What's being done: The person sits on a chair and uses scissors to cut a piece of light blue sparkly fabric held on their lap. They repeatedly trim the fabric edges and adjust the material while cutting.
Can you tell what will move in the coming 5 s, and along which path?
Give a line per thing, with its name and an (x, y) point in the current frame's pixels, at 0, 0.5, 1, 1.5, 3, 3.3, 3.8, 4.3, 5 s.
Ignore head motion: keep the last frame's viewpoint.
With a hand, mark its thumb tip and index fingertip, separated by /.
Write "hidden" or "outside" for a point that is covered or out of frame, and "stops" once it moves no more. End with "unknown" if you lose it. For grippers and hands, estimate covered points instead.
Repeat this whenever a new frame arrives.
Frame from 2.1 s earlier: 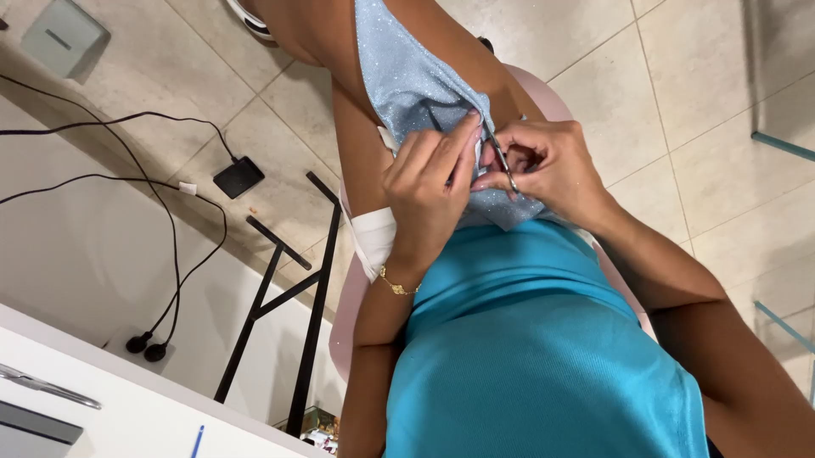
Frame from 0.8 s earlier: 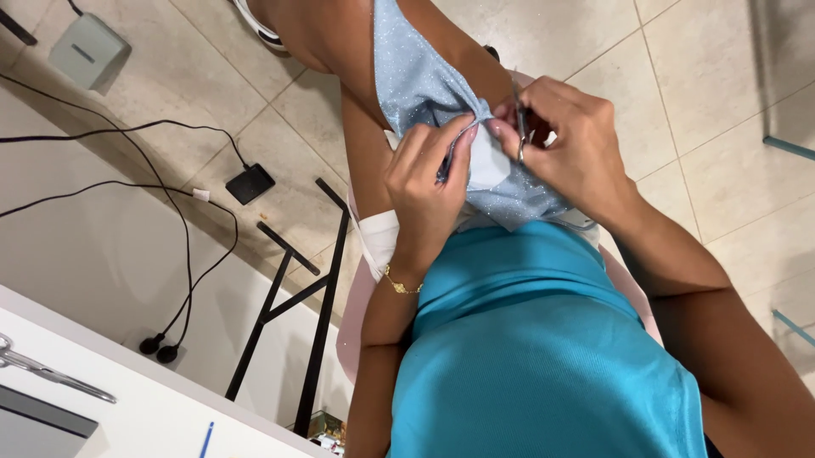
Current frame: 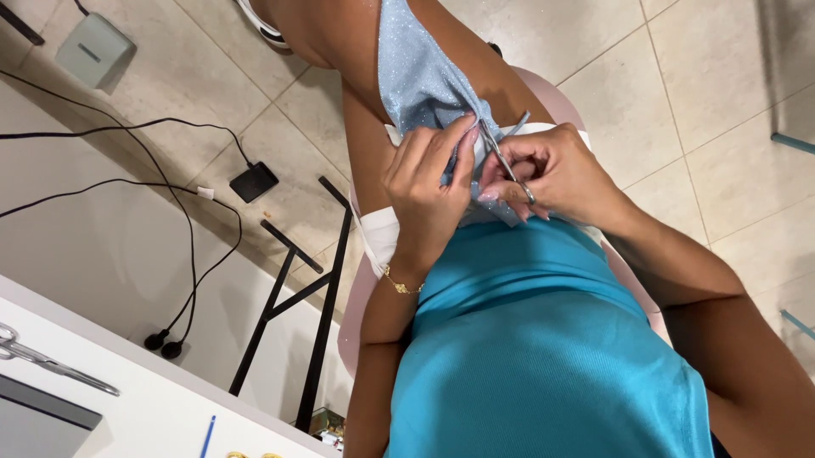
light blue sparkly fabric: (451, 112) (454, 115) (453, 116) (461, 122) (460, 118) (460, 118) (462, 118) (466, 127) (471, 121)
small silver scissors: (504, 163) (504, 157) (509, 156) (508, 123) (504, 159) (504, 158) (508, 162) (511, 120) (495, 176)
left hand: (474, 129)/(475, 112) (476, 129)/(477, 113) (474, 129)/(476, 113) (463, 133)/(463, 125) (478, 136)/(483, 117) (478, 134)/(483, 114) (472, 131)/(476, 114) (453, 135)/(456, 126) (477, 132)/(479, 122)
right hand: (482, 200)/(488, 188) (481, 191)/(491, 173) (485, 190)/(494, 174) (481, 117)/(492, 116) (482, 188)/(488, 179) (478, 190)/(487, 178) (481, 196)/(490, 181) (487, 117)/(495, 113) (475, 208)/(480, 195)

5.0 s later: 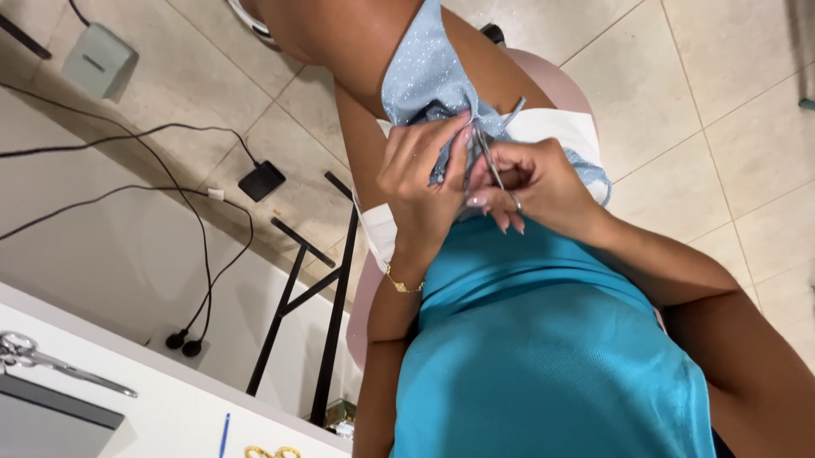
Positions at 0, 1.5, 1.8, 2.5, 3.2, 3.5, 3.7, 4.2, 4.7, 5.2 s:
light blue sparkly fabric: (461, 114) (466, 125) (463, 120) (446, 129) (440, 117) stops
small silver scissors: (492, 168) (513, 132) (509, 110) (502, 102) (499, 107) (479, 144) (476, 138) stops
left hand: (468, 126)/(469, 115) (462, 129)/(463, 123) (455, 137)/(456, 134) (362, 62)/(343, 29) (446, 118)/(441, 107) stops
right hand: (472, 202)/(477, 189) (470, 128)/(484, 113) (481, 102)/(489, 102) (462, 114)/(467, 109) (455, 103)/(463, 90) (462, 148)/(472, 142) (465, 145)/(474, 136) stops

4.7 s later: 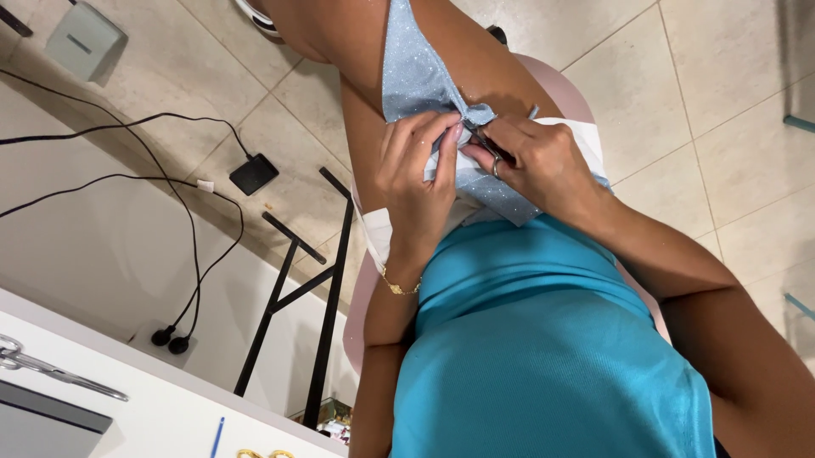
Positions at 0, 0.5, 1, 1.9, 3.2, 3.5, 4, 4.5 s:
small silver scissors: (489, 145) (488, 144) (488, 144) (488, 138) (487, 148) (483, 143) (483, 139) (492, 122)
left hand: (458, 124)/(460, 114) (459, 125)/(461, 112) (457, 125)/(459, 110) (455, 123)/(460, 115) (457, 127)/(459, 110) (450, 128)/(455, 107) (451, 128)/(458, 109) (441, 128)/(444, 120)
right hand: (475, 150)/(484, 140) (474, 150)/(483, 141) (472, 151)/(480, 142) (473, 150)/(485, 139) (478, 154)/(486, 142) (470, 157)/(482, 141) (469, 153)/(482, 142) (465, 108)/(481, 103)

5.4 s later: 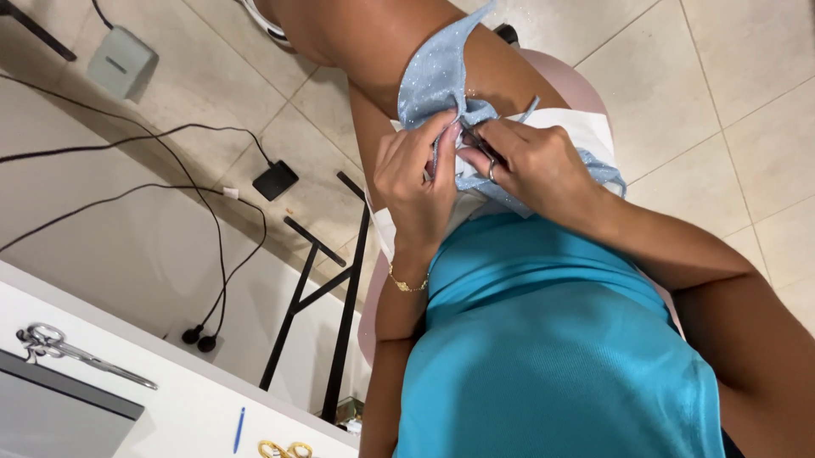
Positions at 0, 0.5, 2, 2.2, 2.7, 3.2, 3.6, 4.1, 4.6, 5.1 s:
light blue sparkly fabric: (463, 120) (467, 120) (465, 121) (464, 123) (467, 126) (459, 150) (457, 125) (447, 128) (457, 126) (465, 125)
small silver scissors: (481, 145) (483, 145) (483, 143) (515, 154) (503, 115) (525, 153) (490, 94) (487, 106) (474, 150) (475, 146)
left hand: (457, 120)/(456, 107) (455, 121)/(456, 109) (454, 123)/(457, 112) (448, 124)/(450, 112) (452, 137)/(452, 129) (443, 121)/(458, 98) (433, 108)/(420, 93) (429, 122)/(434, 112) (440, 128)/(441, 116) (444, 127)/(448, 118)
right hand: (471, 153)/(479, 143) (467, 153)/(478, 143) (466, 156)/(480, 151) (481, 158)/(504, 148) (476, 96)/(496, 100) (484, 173)/(487, 156) (452, 105)/(454, 97) (445, 106)/(453, 96) (464, 150)/(469, 143) (463, 148)/(470, 142)

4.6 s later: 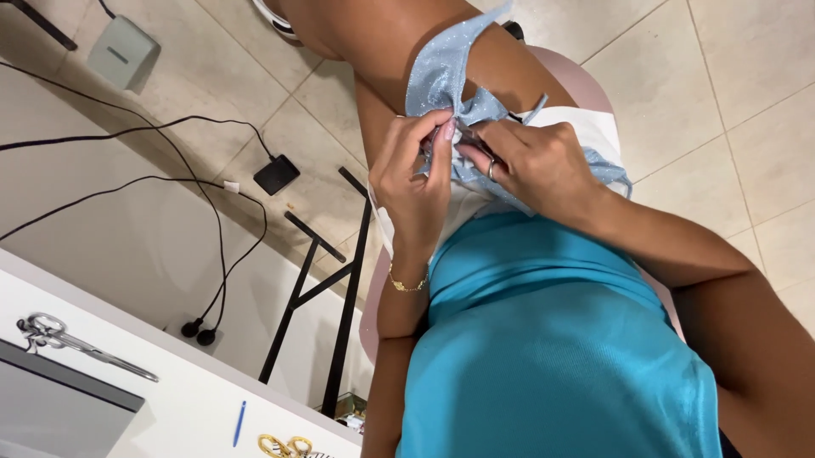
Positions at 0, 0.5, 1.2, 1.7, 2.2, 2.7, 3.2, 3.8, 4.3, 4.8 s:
light blue sparkly fabric: (466, 120) (474, 118) (475, 117) (476, 116) (476, 119) (476, 122) (473, 125) (466, 151) (451, 121) (449, 119)
small silver scissors: (481, 145) (482, 141) (484, 141) (484, 142) (484, 139) (518, 149) (505, 114) (505, 118) (477, 93) (477, 163)
left hand: (448, 122)/(450, 109) (453, 121)/(457, 111) (457, 122)/(460, 110) (458, 122)/(459, 109) (459, 123)/(463, 113) (455, 122)/(460, 112) (445, 131)/(450, 123) (429, 94)/(425, 55) (453, 114)/(433, 108) (440, 116)/(435, 103)
right hand: (471, 145)/(476, 138) (470, 143)/(478, 137) (473, 144)/(478, 138) (471, 146)/(480, 137) (470, 146)/(482, 140) (487, 146)/(495, 136) (484, 94)/(497, 92) (469, 134)/(467, 117) (447, 101)/(448, 95) (460, 155)/(456, 148)

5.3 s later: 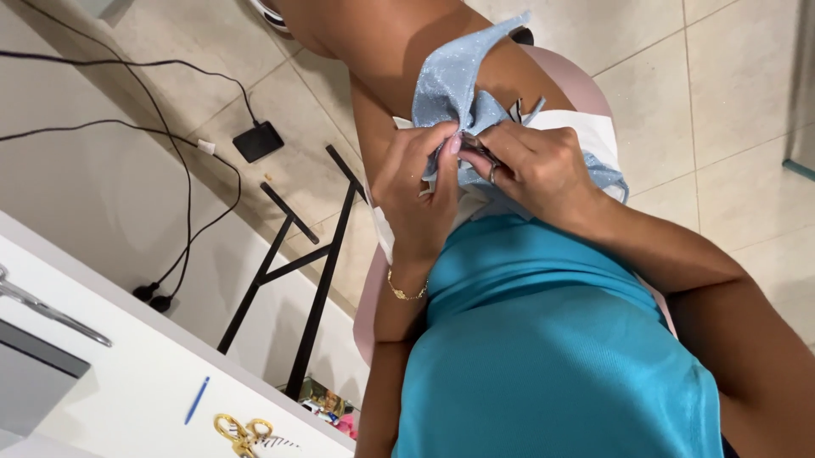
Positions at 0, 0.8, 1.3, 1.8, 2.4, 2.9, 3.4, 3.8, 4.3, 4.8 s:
light blue sparkly fabric: (471, 125) (424, 189) (419, 207) (432, 197) (441, 203) (438, 204) (460, 165) (470, 153) (471, 165) (472, 124)
small silver scissors: (481, 150) (451, 190) (452, 196) (472, 207) (477, 187) (488, 213) (504, 135) (509, 130) (525, 156) (496, 89)
left hand: (457, 135)/(458, 119) (407, 202)/(410, 193) (411, 222)/(412, 217) (405, 219)/(407, 209) (414, 222)/(420, 213) (415, 199)/(430, 168) (391, 130)/(342, 115) (460, 157)/(445, 171) (404, 122)/(440, 94) (461, 83)/(439, 62)
right hand: (469, 149)/(477, 147) (443, 195)/(452, 190) (440, 198)/(455, 195) (439, 206)/(448, 202) (449, 179)/(451, 180) (454, 225)/(455, 220) (464, 153)/(472, 149) (466, 144)/(474, 129) (484, 164)/(490, 156) (460, 90)/(468, 77)

